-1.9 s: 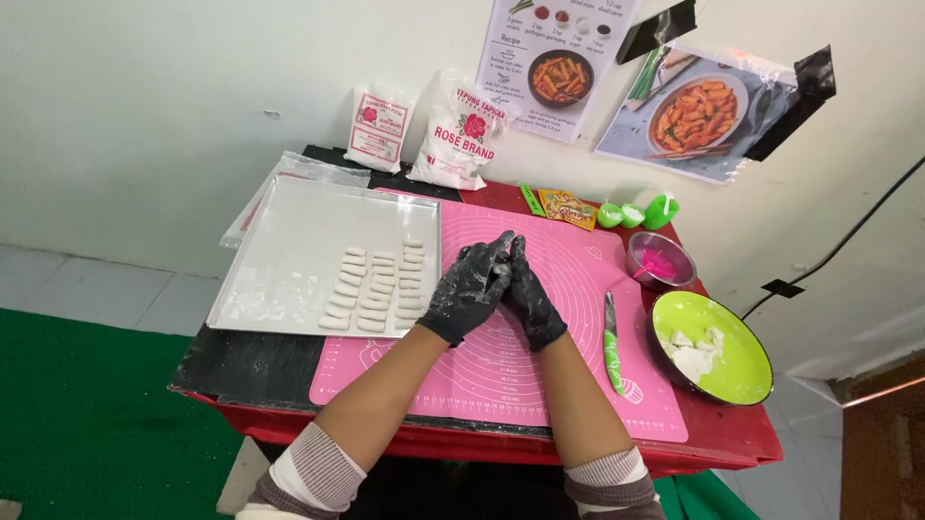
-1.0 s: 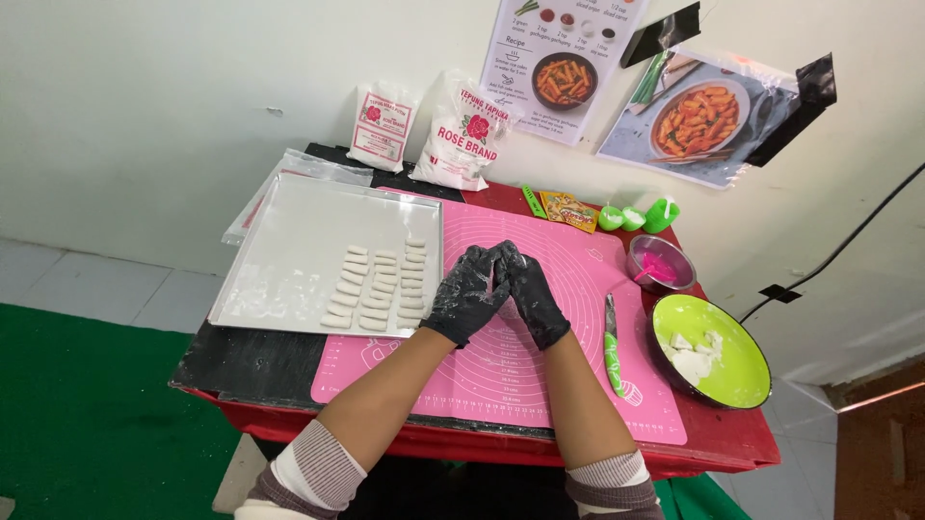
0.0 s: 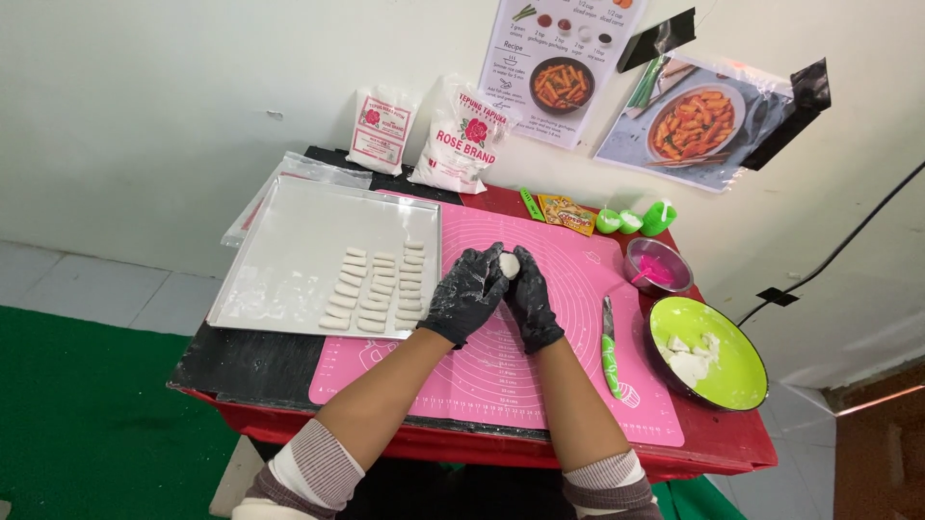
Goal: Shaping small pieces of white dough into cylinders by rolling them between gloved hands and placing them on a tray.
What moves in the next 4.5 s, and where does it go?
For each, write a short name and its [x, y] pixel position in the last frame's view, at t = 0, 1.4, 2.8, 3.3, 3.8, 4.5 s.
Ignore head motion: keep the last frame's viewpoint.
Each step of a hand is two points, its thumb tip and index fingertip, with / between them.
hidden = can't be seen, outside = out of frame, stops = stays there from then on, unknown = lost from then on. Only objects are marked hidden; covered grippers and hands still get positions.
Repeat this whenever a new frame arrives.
right hand: [490, 275]/[510, 249] [505, 247]/[496, 249] [496, 253]/[491, 251] [495, 257]/[491, 251] [494, 262]/[490, 245] [492, 268]/[489, 246]

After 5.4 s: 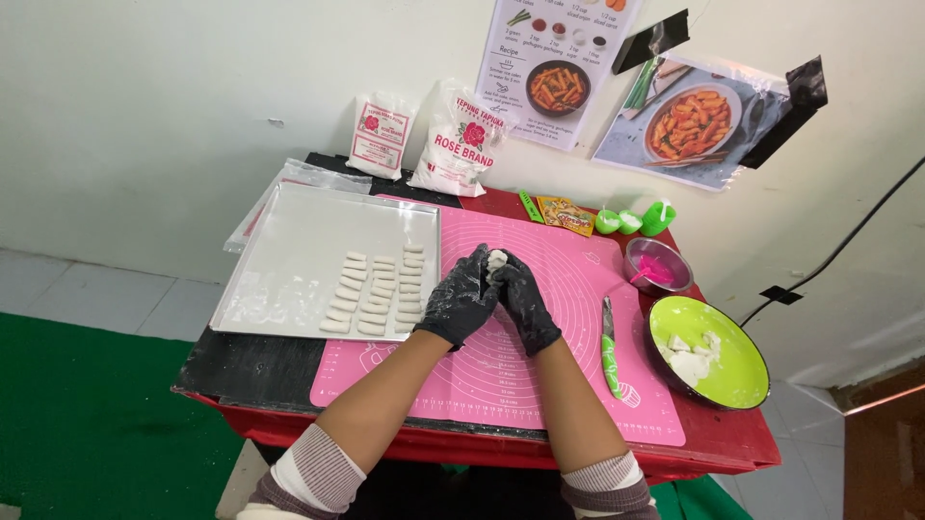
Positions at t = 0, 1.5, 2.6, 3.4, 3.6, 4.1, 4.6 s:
white dough ball: [496, 260] [494, 261] hidden [506, 276] hidden hidden hidden
left hand: [499, 287]/[486, 246] [498, 290]/[486, 248] [506, 300]/[497, 267] [507, 298]/[495, 273] [505, 298]/[493, 271] [507, 300]/[496, 269] [510, 296]/[499, 266]
right hand: [494, 274]/[491, 256] [485, 262]/[485, 251] [516, 241]/[511, 266] [504, 262]/[499, 236] [500, 262]/[490, 251] [543, 237]/[522, 265] [528, 237]/[515, 260]

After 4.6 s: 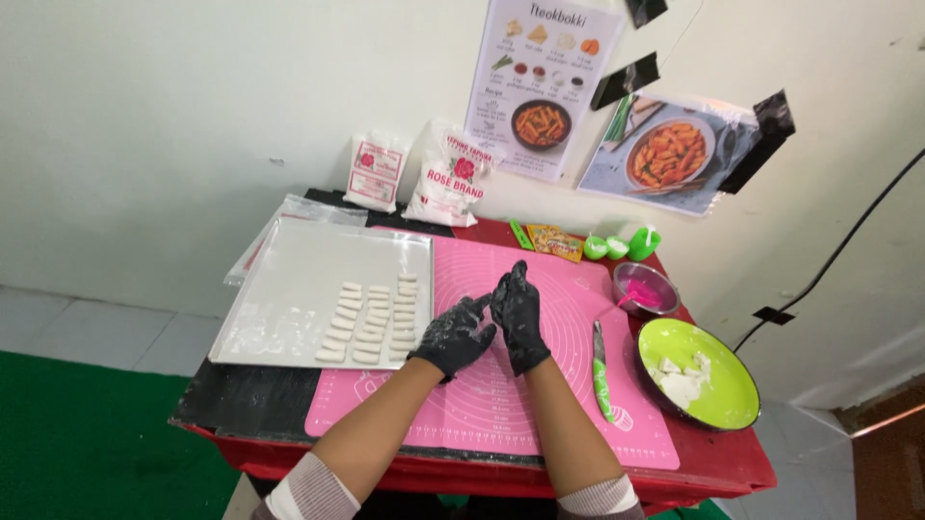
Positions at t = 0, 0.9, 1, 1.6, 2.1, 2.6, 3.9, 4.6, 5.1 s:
white dough ball: hidden hidden hidden hidden [500, 306] [491, 304] [482, 299] hidden hidden
left hand: [501, 324]/[490, 295] [495, 322]/[490, 301] [497, 320]/[490, 301] [501, 320]/[496, 292] [501, 322]/[494, 294] [496, 316]/[485, 292] [478, 309]/[481, 280] stops
right hand: [518, 266]/[505, 288] [533, 267]/[517, 291] [529, 269]/[510, 291] [508, 282]/[511, 259] [504, 282]/[506, 253] [501, 268]/[477, 255] [492, 283]/[480, 296] [477, 294]/[472, 305] [489, 283]/[483, 307]

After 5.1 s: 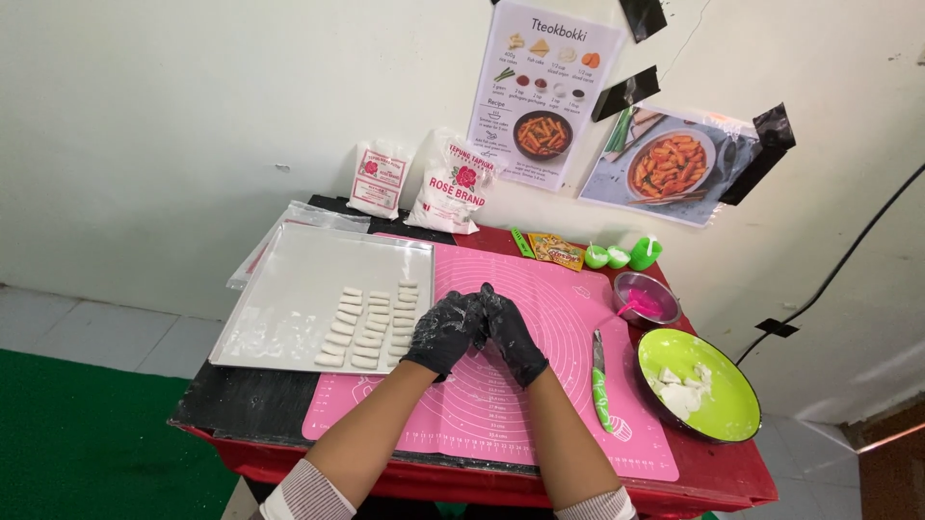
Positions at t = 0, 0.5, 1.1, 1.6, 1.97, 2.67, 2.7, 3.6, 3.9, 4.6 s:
white dough ball: hidden [496, 298] [493, 297] [492, 301] [494, 295] [497, 291] [501, 292] hidden hidden [701, 374]
left hand: [478, 313]/[473, 301] [474, 301]/[478, 283] [486, 308]/[487, 284] [485, 318]/[493, 293] [484, 316]/[488, 292] [487, 322]/[491, 296] stops
right hand: [487, 289]/[480, 313] [515, 276]/[486, 288] [498, 277]/[486, 297] [497, 279]/[491, 296] [503, 277]/[487, 286] [501, 278]/[487, 275] [501, 280]/[490, 275] [714, 347]/[716, 339] [695, 389]/[684, 381] [687, 410]/[687, 382]

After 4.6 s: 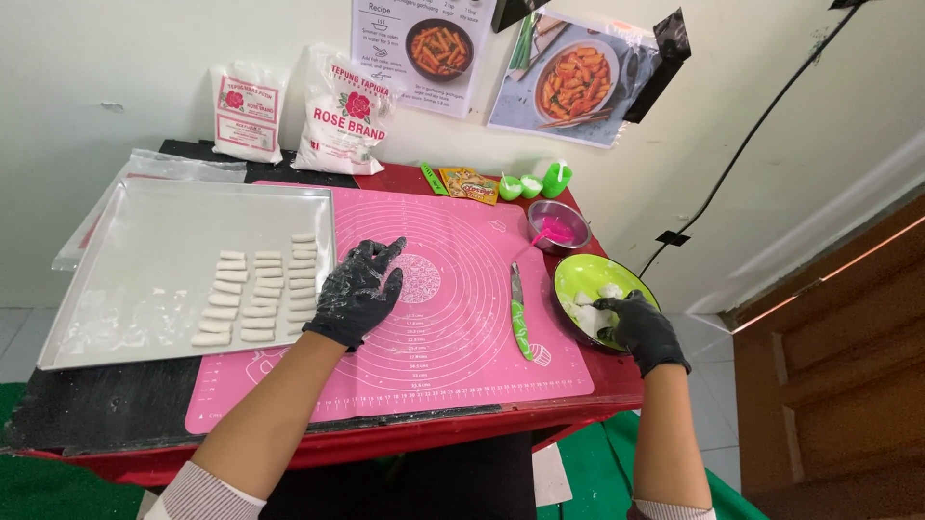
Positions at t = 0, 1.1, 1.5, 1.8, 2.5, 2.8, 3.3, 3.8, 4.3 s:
white dough piece: [582, 299] [582, 299] [582, 299] [582, 299] [577, 302] [576, 301] [577, 254] [457, 222] [435, 252]
right hand: [600, 328]/[600, 303] [613, 330]/[611, 313] [608, 313]/[617, 304] [616, 297]/[614, 283] [581, 303]/[584, 290] [575, 305]/[579, 293] [586, 249]/[576, 242] [461, 208]/[453, 200] [438, 233]/[426, 221]

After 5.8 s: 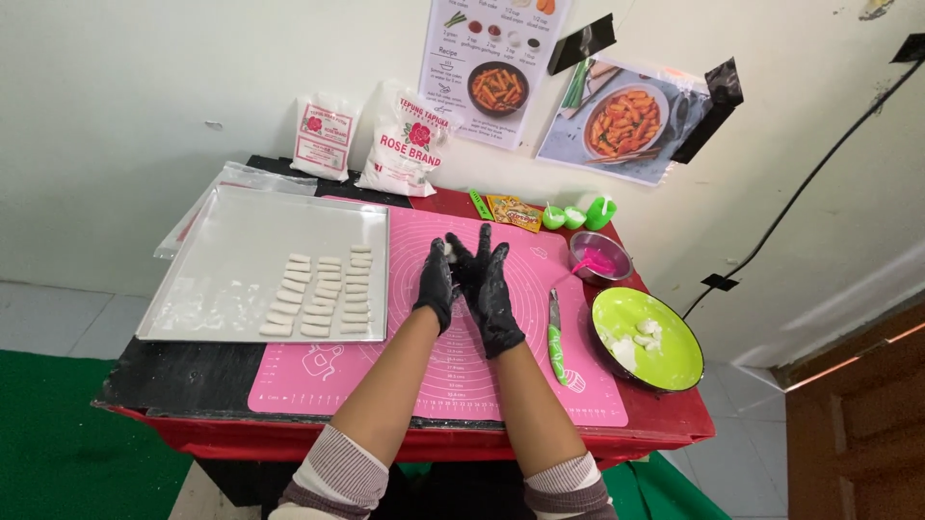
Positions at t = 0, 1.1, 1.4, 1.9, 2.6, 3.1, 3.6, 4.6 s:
white dough piece: [448, 251] [445, 279] [437, 276] [434, 280] [437, 275] [432, 273] [431, 274] [414, 269]
left hand: [437, 241]/[454, 244] [425, 241]/[451, 227] [406, 219]/[451, 204] [411, 218]/[472, 214] [412, 216]/[473, 217] [392, 211]/[462, 203] [398, 214]/[466, 205] [382, 227]/[418, 207]
right hand: [507, 243]/[486, 226] [450, 263]/[441, 250] [444, 277]/[437, 265] [433, 271]/[435, 259] [438, 275]/[434, 270] [436, 285]/[441, 256] [432, 277]/[440, 255] [651, 324]/[648, 319]

